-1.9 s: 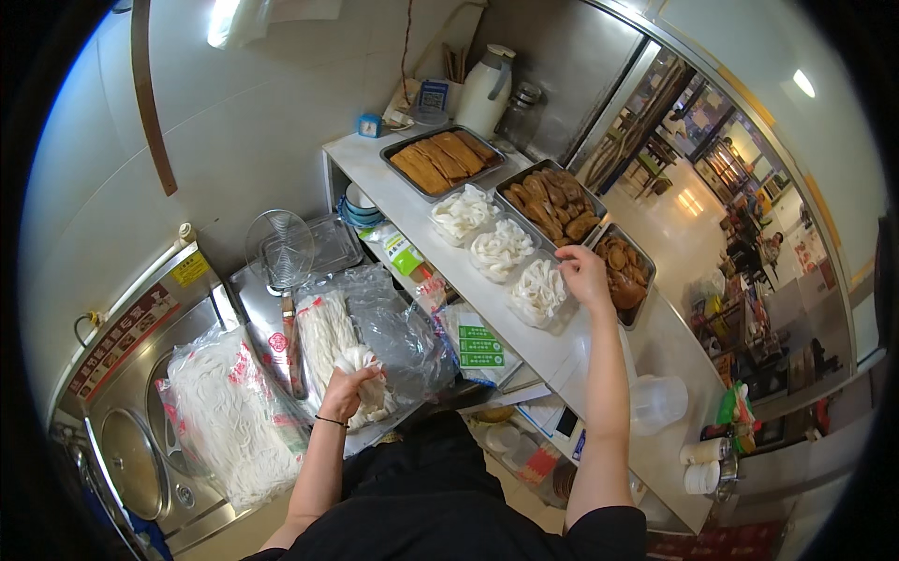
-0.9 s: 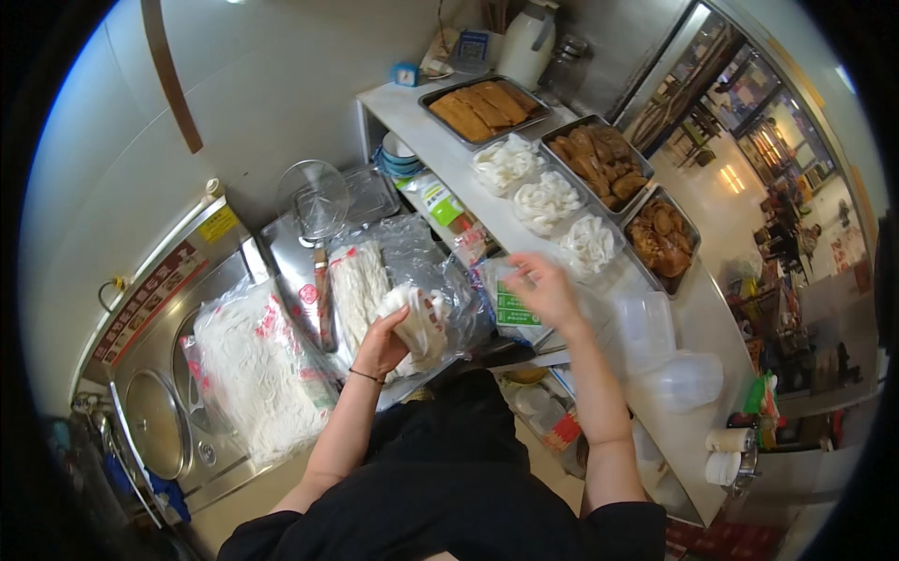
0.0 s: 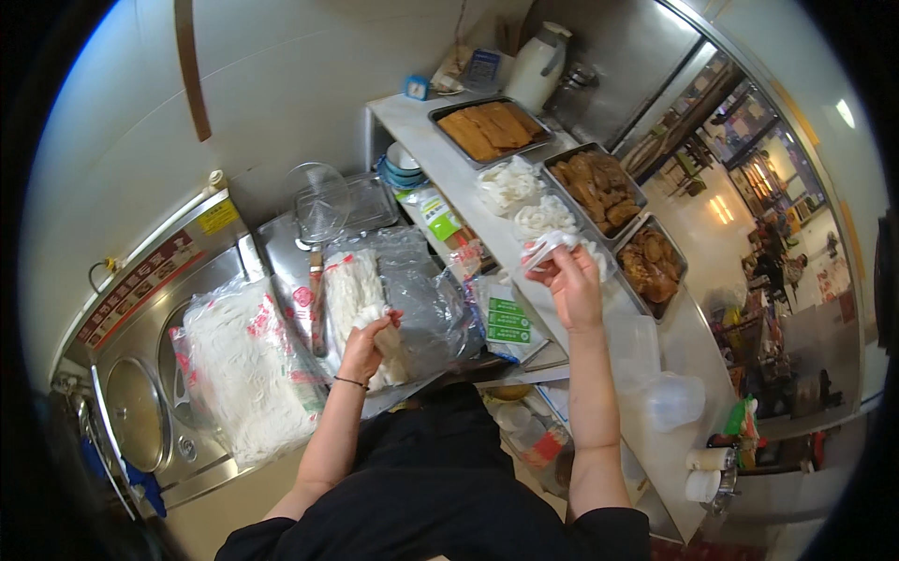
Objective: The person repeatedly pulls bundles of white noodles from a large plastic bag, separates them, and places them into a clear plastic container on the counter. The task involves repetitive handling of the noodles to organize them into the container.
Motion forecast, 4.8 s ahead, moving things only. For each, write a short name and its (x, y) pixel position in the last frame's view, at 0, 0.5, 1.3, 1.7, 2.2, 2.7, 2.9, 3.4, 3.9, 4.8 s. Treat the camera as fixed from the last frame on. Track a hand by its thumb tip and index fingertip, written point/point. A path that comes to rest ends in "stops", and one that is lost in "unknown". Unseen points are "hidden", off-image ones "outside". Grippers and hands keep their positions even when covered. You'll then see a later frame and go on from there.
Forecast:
large bundle of white noodles: (382, 339) (386, 350) (385, 351) (384, 354) (386, 347) (385, 346) (380, 354) stops
small bunch of white noodles: (548, 248) (643, 216) (579, 261) (574, 264) hidden hidden hidden hidden hidden hidden
small bunch of white noodles: hidden hidden hidden hidden hidden (418, 318) (460, 285) (609, 228) (612, 237) (587, 250)
left hand: (385, 319)/(392, 314) (381, 325)/(388, 321) (384, 326)/(391, 322) (383, 331)/(389, 327) (385, 330)/(397, 323) (380, 330)/(389, 323) (367, 333)/(373, 330) stops
right hand: (560, 245)/(546, 240) (653, 213)/(643, 208) (596, 259)/(594, 250) (570, 264)/(569, 259) (543, 271)/(548, 257) (423, 317)/(425, 311) (467, 284)/(464, 279) (631, 211)/(625, 207) (633, 224)/(628, 224) (604, 237)/(608, 239)

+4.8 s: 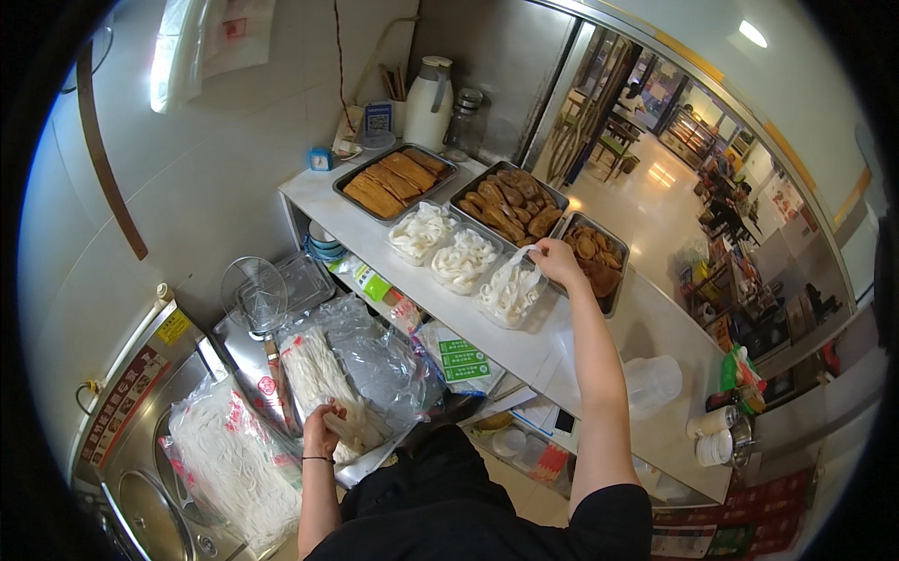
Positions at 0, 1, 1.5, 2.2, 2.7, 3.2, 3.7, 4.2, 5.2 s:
small bunch of white noodles: hidden hidden hidden hidden hidden hidden hidden (353, 405) (350, 337)
right hand: (532, 253)/(537, 254) (544, 273)/(543, 261) (543, 268)/(539, 261) (501, 283)/(514, 268) (504, 282)/(518, 266) (454, 260)/(468, 238) (445, 266)/(456, 245) (354, 400)/(354, 401) (364, 322)/(368, 315)

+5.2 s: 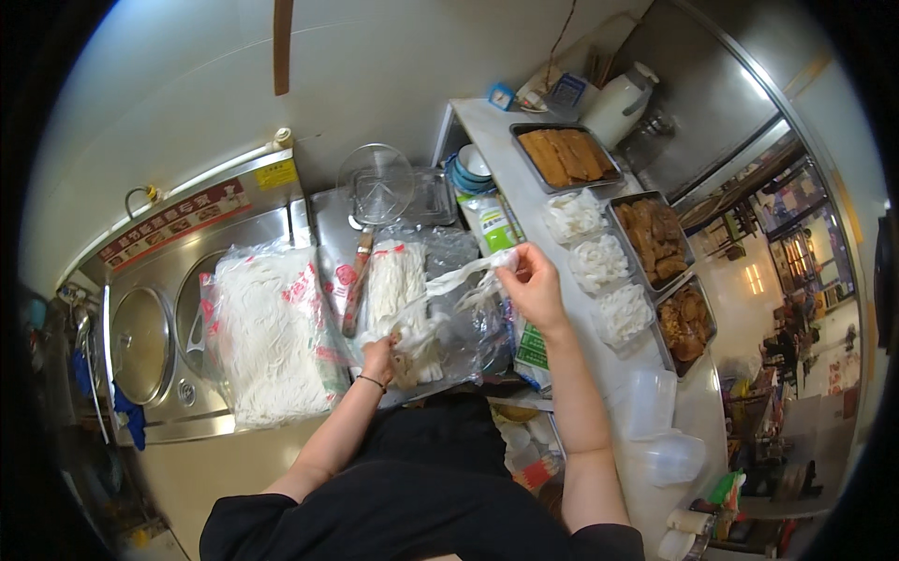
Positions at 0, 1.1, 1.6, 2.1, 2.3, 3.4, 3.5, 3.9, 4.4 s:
small bunch of white noodles: (476, 275) (623, 236) (605, 253) (597, 255) (594, 256) (598, 258) (598, 258) hidden hidden
right hand: (498, 269)/(505, 264) (635, 231)/(637, 219) (621, 248)/(622, 241) (612, 255)/(618, 254) (605, 251)/(614, 247) (620, 247)/(621, 243) (626, 245)/(629, 242) (583, 243)/(605, 235) (587, 245)/(604, 241)

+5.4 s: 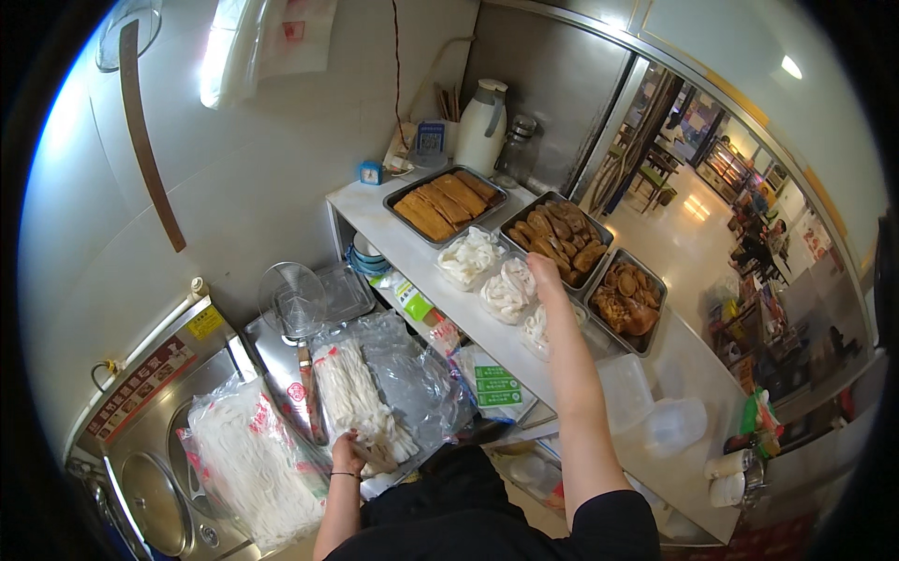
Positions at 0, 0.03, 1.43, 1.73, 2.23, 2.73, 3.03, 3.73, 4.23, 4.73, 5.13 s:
small bunch of white noodles: hidden hidden hidden hidden hidden (387, 407) (393, 389) (458, 226) (473, 222) (476, 246) (479, 250)
left hand: (353, 435)/(355, 430) (353, 435)/(355, 431) (361, 427)/(364, 420) (370, 421)/(372, 418) (376, 427)/(376, 420) (375, 424)/(376, 424) (353, 429)/(359, 436) (350, 437)/(357, 440) stops
right hand: (522, 258)/(523, 254) (527, 257)/(527, 254) (460, 253)/(467, 233) (393, 394)/(389, 377) (387, 418)/(385, 416) (387, 409)/(388, 406) (400, 369)/(402, 369) (458, 207)/(457, 205) (476, 200)/(477, 198) (485, 232)/(488, 233) (496, 251)/(505, 245)

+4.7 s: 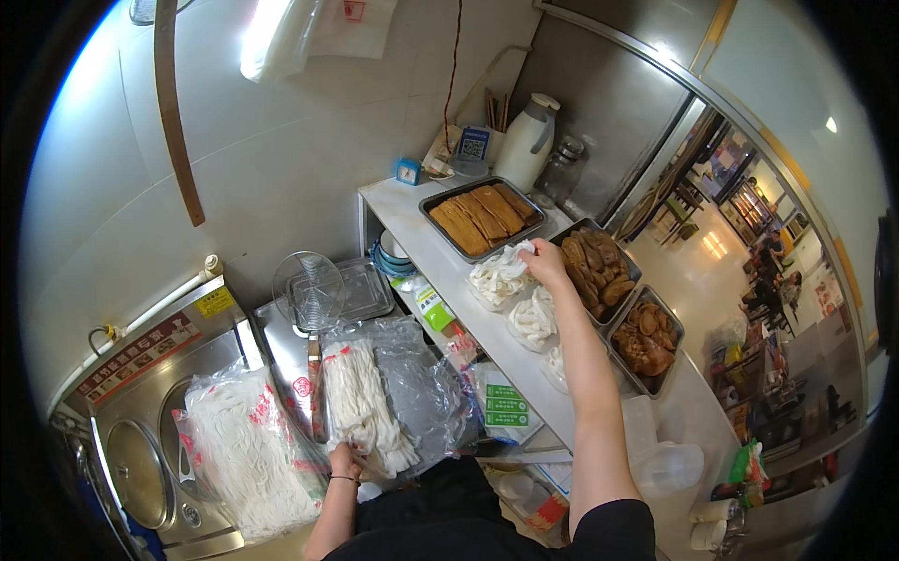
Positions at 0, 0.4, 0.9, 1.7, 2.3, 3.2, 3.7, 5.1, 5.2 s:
left hand: (347, 440)/(350, 439) (346, 441)/(351, 440) (349, 441)/(352, 440) (348, 442)/(351, 440) (341, 439)/(346, 438) (336, 436)/(341, 435) (338, 439)/(342, 438) (353, 428)/(353, 425) (358, 425)/(356, 419)
right hand: (520, 251)/(523, 252) (528, 272)/(537, 267) (515, 283)/(516, 271) (514, 292)/(513, 283) (485, 260)/(507, 247) (486, 265)/(504, 250) (516, 250)/(518, 240) (568, 294)/(565, 289) (569, 290)/(567, 287)

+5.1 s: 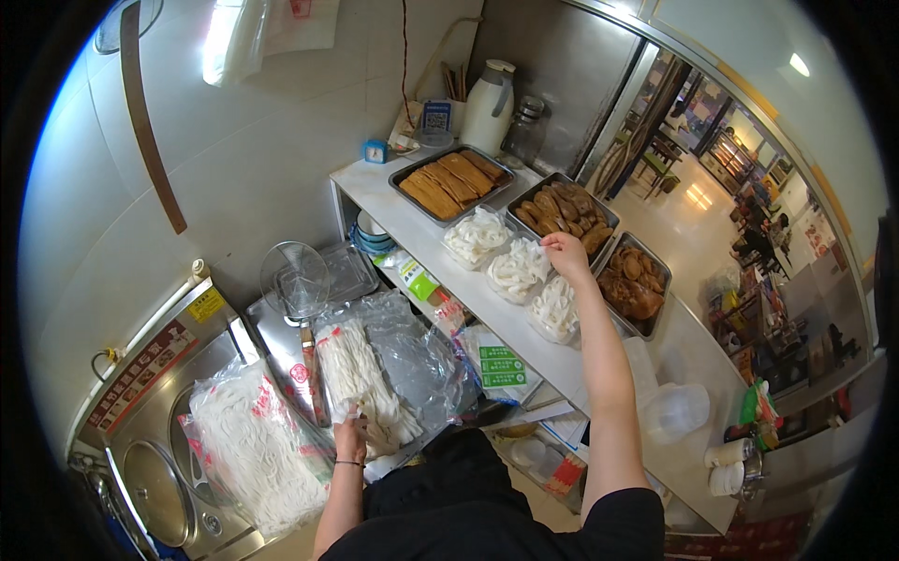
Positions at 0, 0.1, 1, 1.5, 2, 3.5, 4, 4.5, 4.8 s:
large bundle of white noodles: (374, 422) (373, 420) (372, 399) (405, 363) (436, 331) (370, 404) (377, 414) stops
few white noodle strands: (532, 254) (535, 253) (554, 237) (522, 266) (476, 328) (537, 240) (538, 231) (543, 238) (527, 255)
left hand: (354, 408)/(353, 405) (357, 403)/(355, 398) (367, 376)/(373, 374) (423, 343)/(426, 341) (466, 313)/(460, 310) (351, 378)/(346, 371) (357, 390)/(353, 384) stops
right hand: (546, 246)/(542, 242) (546, 241)/(543, 239) (572, 221)/(561, 226) (541, 257)/(526, 261) (487, 326)/(484, 327) (548, 221)/(545, 225) (559, 207)/(559, 206) (559, 213)/(557, 215) (539, 242)/(544, 240)

